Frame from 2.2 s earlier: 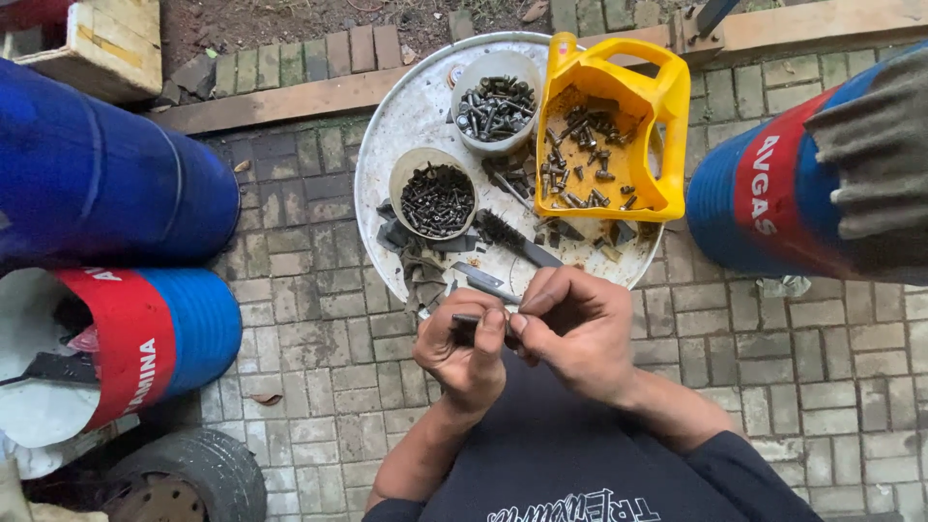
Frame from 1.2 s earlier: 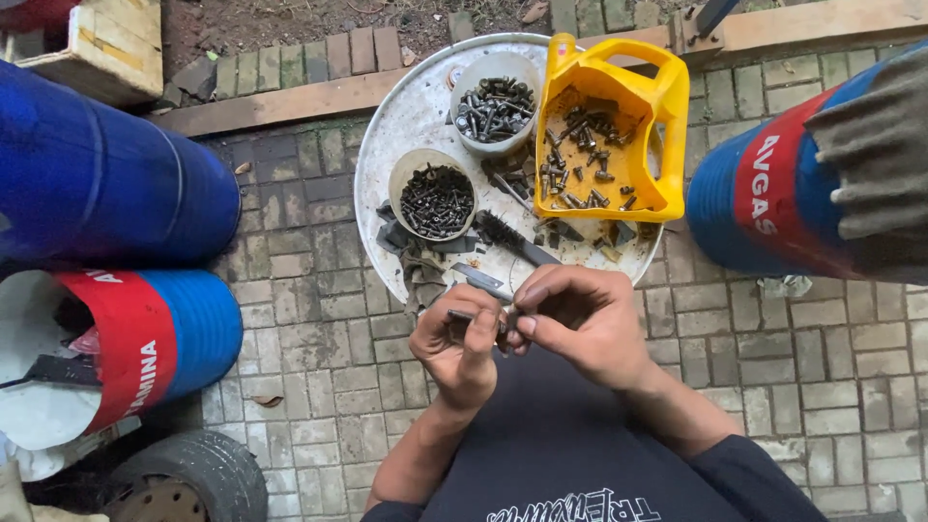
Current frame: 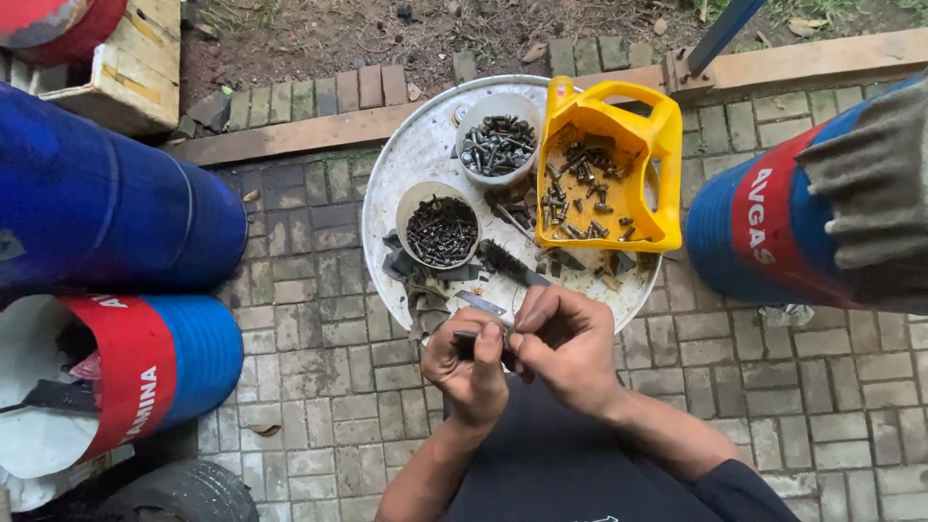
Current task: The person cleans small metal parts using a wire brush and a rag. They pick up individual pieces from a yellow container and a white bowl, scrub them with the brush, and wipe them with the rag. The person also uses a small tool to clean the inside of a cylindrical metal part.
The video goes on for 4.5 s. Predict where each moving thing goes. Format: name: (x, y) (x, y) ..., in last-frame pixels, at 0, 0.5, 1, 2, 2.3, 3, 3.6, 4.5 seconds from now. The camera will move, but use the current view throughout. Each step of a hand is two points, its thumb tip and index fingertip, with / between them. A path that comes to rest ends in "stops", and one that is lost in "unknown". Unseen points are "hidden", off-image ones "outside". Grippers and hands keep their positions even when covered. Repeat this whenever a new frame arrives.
small dark metal bolt: (478, 339) (479, 344) (478, 347) (536, 387) (563, 394) (544, 402) (446, 413) (430, 368)
left hand: (491, 326)/(491, 346) (498, 323)/(497, 355) (495, 329)/(502, 366) (552, 365)/(567, 401) (567, 366)/(580, 406) (545, 402)/(548, 394) (449, 410)/(454, 403) (427, 365)/(433, 364)
right hand: (506, 333)/(529, 338) (515, 323)/(532, 324) (536, 346)/(537, 342) (583, 353)/(587, 349) (601, 406)/(597, 395) (551, 412)/(554, 398) (451, 427)/(455, 421) (434, 376)/(441, 369)

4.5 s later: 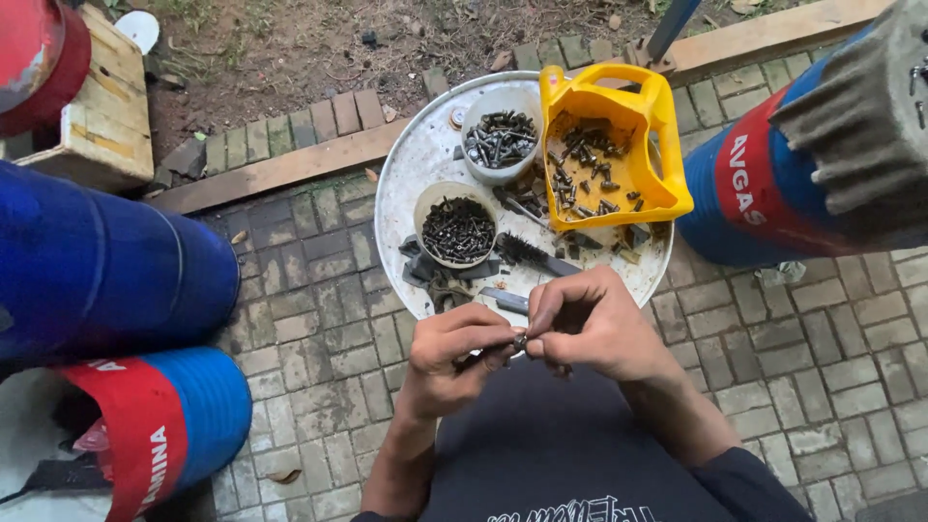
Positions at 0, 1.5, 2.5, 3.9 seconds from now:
small dark metal bolt: (518, 342) (513, 307) (507, 313) (520, 325)
left hand: (515, 339)/(522, 337) (511, 313)/(516, 311) (507, 313)/(509, 312) (514, 322)/(521, 329)
right hand: (522, 350)/(527, 342) (524, 315)/(530, 321) (531, 306)/(536, 310) (524, 316)/(528, 324)

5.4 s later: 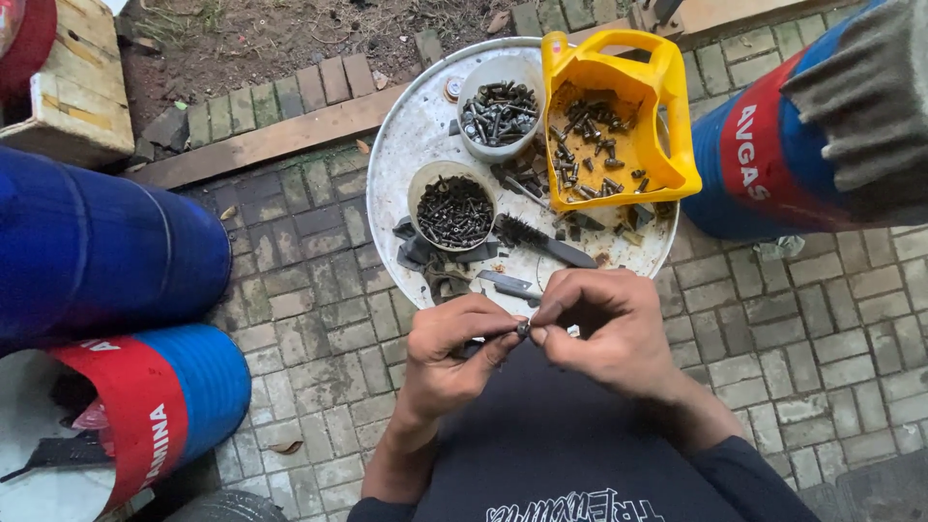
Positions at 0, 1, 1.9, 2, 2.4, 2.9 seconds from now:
small dark metal bolt: (522, 329) (514, 344) (463, 287) (464, 289) (467, 313) (480, 344)
small gray sandpaper strip: (503, 280) (503, 280) (488, 275) (488, 276) (492, 292) (501, 336)
left hand: (521, 330)/(527, 325) (509, 346)/(522, 346) (462, 287)/(465, 283) (463, 289)/(465, 287) (469, 317)/(469, 311) (481, 346)/(477, 337)
right hand: (528, 329)/(537, 327) (542, 332)/(549, 336) (497, 280)/(503, 271) (496, 282)/(502, 274) (492, 282)/(494, 275) (519, 336)/(498, 343)

